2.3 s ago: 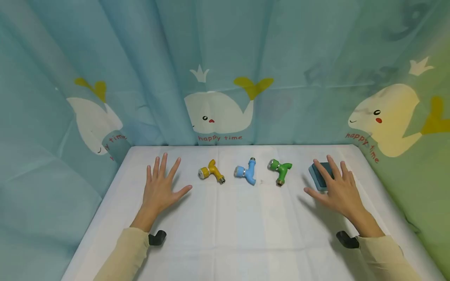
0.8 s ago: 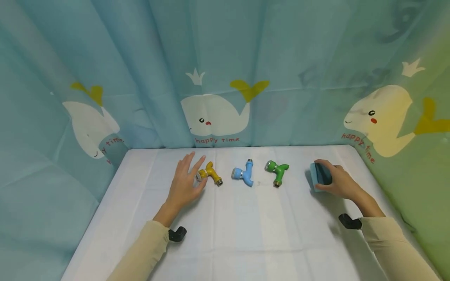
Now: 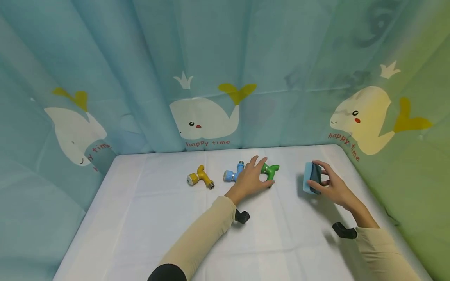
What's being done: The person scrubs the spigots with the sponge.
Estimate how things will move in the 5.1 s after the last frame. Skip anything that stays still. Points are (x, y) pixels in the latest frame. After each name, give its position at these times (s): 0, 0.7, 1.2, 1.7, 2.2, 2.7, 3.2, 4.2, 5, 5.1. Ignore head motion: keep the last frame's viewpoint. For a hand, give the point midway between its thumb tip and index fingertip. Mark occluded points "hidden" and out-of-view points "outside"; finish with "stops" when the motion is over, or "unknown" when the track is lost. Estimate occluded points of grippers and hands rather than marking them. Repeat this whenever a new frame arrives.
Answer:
blue sponge with dark scouring pad: (312, 178) (316, 177) (311, 176) (296, 176) (276, 176) (281, 177) (277, 176) (273, 175) (270, 179) (271, 179)
green spigot: (270, 171) (271, 172) (269, 167) (265, 170) (260, 169) (263, 175) (258, 171) (254, 173) (252, 169) (252, 169)
left hand: (270, 170) (271, 176) (269, 172) (261, 175) (262, 176) (262, 181) (256, 176) stops
right hand: (312, 172) (315, 172) (310, 172) (295, 173) (269, 175) (274, 175) (272, 174) (267, 173) (262, 185) (262, 185)

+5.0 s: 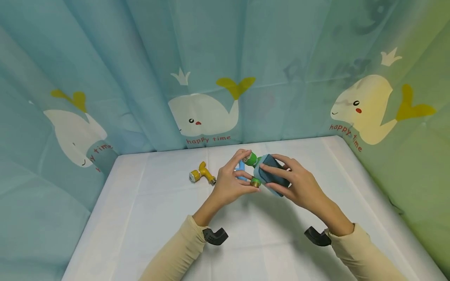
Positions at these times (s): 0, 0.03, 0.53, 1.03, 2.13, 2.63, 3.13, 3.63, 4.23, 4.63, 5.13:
blue sponge with dark scouring pad: (271, 173) (272, 173) (270, 169) (272, 166) (280, 163) (267, 166) (261, 167) (270, 168) (270, 167) (270, 167) (259, 176)
green spigot: (253, 164) (253, 164) (256, 172) (255, 172) (258, 173) (254, 177) (253, 186) (250, 170) (249, 169) (248, 170) (238, 163)
left hand: (256, 171) (256, 171) (255, 174) (255, 178) (255, 182) (253, 177) (253, 177) (247, 175) (242, 170) (241, 171) (235, 161)
right hand: (263, 179) (264, 179) (265, 169) (266, 162) (272, 160) (262, 168) (255, 176) (262, 172) (261, 170) (263, 168) (254, 176)

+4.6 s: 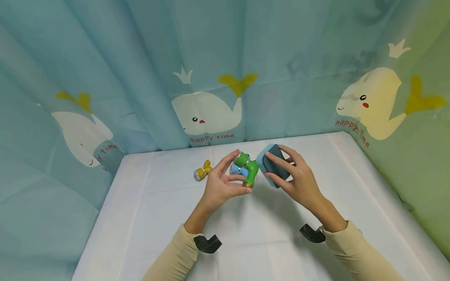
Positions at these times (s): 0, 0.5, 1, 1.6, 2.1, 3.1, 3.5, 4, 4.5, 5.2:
blue sponge with dark scouring pad: (274, 165) (262, 174) (259, 178) (260, 171) (254, 175) (257, 159) (256, 154) (254, 155) (269, 162) (267, 153)
green spigot: (252, 168) (241, 161) (239, 162) (239, 170) (238, 166) (238, 172) (236, 171) (235, 172) (241, 182) (241, 184)
left hand: (244, 169) (238, 159) (237, 161) (239, 170) (237, 169) (236, 172) (233, 171) (233, 172) (239, 181) (239, 184)
right hand: (266, 166) (258, 173) (257, 172) (254, 174) (249, 182) (248, 170) (246, 166) (249, 157) (258, 160) (256, 163)

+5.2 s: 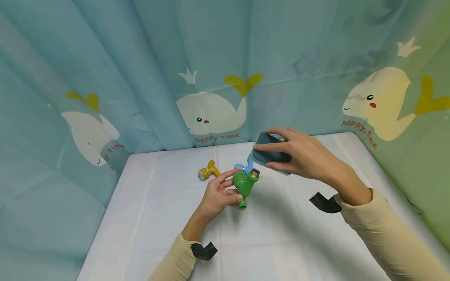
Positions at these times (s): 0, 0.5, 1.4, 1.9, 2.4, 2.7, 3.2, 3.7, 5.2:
blue sponge with dark scouring pad: (271, 153) (260, 167) (260, 160) (253, 172) (248, 177) (248, 174) (251, 171) (261, 160) (270, 167)
green spigot: (245, 184) (241, 181) (238, 176) (233, 168) (231, 163) (231, 161) (232, 160) (235, 166) (235, 176)
left hand: (242, 184) (240, 181) (236, 177) (229, 170) (229, 166) (228, 164) (228, 163) (231, 166) (234, 170)
right hand: (260, 163) (258, 162) (252, 160) (245, 178) (243, 188) (241, 186) (244, 180) (250, 171) (265, 170)

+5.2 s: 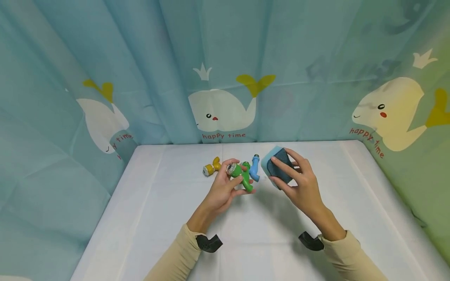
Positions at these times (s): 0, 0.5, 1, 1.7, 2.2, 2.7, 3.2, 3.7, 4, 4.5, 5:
blue sponge with dark scouring pad: (278, 167) (270, 173) (263, 177) (265, 167) (257, 174) (262, 175) (265, 185) (258, 175) (259, 172) (257, 170) (262, 168)
green spigot: (242, 174) (245, 176) (243, 177) (246, 182) (246, 192) (245, 187) (240, 175) (244, 189) (240, 181) (243, 189) (241, 183)
left hand: (241, 168) (239, 168) (240, 172) (240, 175) (242, 178) (241, 176) (235, 170) (241, 176) (240, 175) (244, 178) (243, 179)
right hand: (272, 170) (266, 178) (254, 180) (254, 176) (251, 185) (255, 187) (254, 187) (253, 184) (251, 184) (250, 177) (254, 171)

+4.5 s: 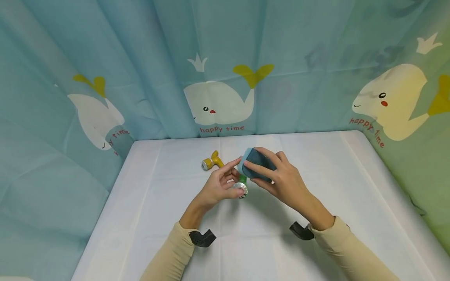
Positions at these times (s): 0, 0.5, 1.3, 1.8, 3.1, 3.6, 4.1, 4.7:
blue sponge with dark scouring pad: (256, 165) (261, 162) (263, 173) (257, 179) (261, 176) (265, 186) (264, 172) (255, 165)
green spigot: (242, 184) (240, 178) (241, 175) (238, 167) (234, 173) (239, 181) (235, 170) (233, 171)
left hand: (243, 173) (242, 174) (240, 169) (238, 162) (233, 167) (239, 173) (230, 163) (228, 161)
right hand: (249, 172) (253, 166) (254, 180) (253, 180) (256, 177) (255, 180) (257, 171) (249, 172)

